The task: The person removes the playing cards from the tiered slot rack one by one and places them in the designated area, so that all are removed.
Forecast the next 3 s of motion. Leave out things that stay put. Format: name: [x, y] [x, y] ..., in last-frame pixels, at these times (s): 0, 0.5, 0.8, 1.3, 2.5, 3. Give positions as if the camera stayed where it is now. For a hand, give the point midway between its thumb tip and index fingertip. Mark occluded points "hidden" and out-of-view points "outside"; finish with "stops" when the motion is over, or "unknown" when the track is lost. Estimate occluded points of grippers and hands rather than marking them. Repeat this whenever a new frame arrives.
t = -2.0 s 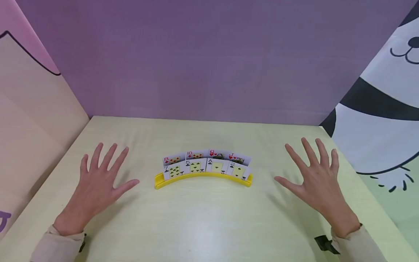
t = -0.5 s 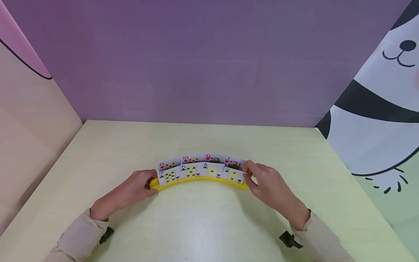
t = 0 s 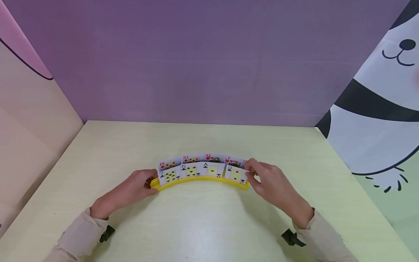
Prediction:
two of spades playing card: [236, 175] [238, 174] [237, 170] [247, 166] [251, 130] [244, 128]
right hand: [253, 172] [255, 169] [257, 169] [263, 163] [264, 126] [256, 125]

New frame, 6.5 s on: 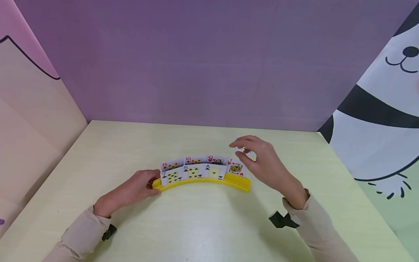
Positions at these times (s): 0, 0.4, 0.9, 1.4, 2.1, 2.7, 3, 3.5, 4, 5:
ace of clubs playing card: [215, 173] [215, 173] [214, 173] [214, 173] [214, 175] [215, 171] [218, 172] [220, 167] [231, 149] [259, 125]
right hand: [241, 151] [232, 168] [227, 174] [228, 172] [231, 182] [231, 179] [231, 177] [234, 168] [244, 151] [271, 124]

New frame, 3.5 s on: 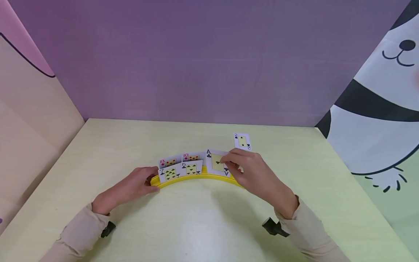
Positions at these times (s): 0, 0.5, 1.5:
ace of clubs playing card: [218, 163] [229, 145] [256, 121]
right hand: [232, 164] [242, 147] [268, 120]

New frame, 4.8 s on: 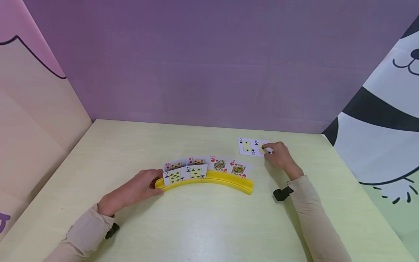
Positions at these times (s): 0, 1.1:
right hand: [270, 149] [251, 137]

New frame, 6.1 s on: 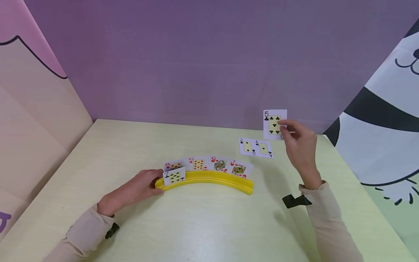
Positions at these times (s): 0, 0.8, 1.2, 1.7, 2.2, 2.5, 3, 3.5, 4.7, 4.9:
five of clubs playing card: [275, 124] [284, 134] [284, 141] [283, 149] [280, 150] [280, 150] [280, 149] [280, 149] hidden hidden
right hand: [286, 126] [293, 135] [293, 141] [292, 150] [289, 151] [288, 151] [288, 151] [288, 151] [269, 132] [257, 133]

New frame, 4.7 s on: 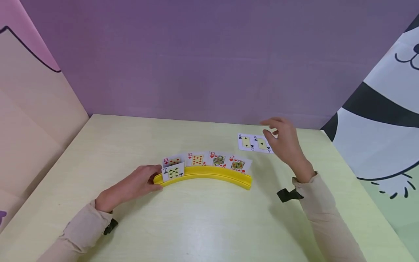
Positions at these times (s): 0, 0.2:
right hand: [268, 128] [257, 128]

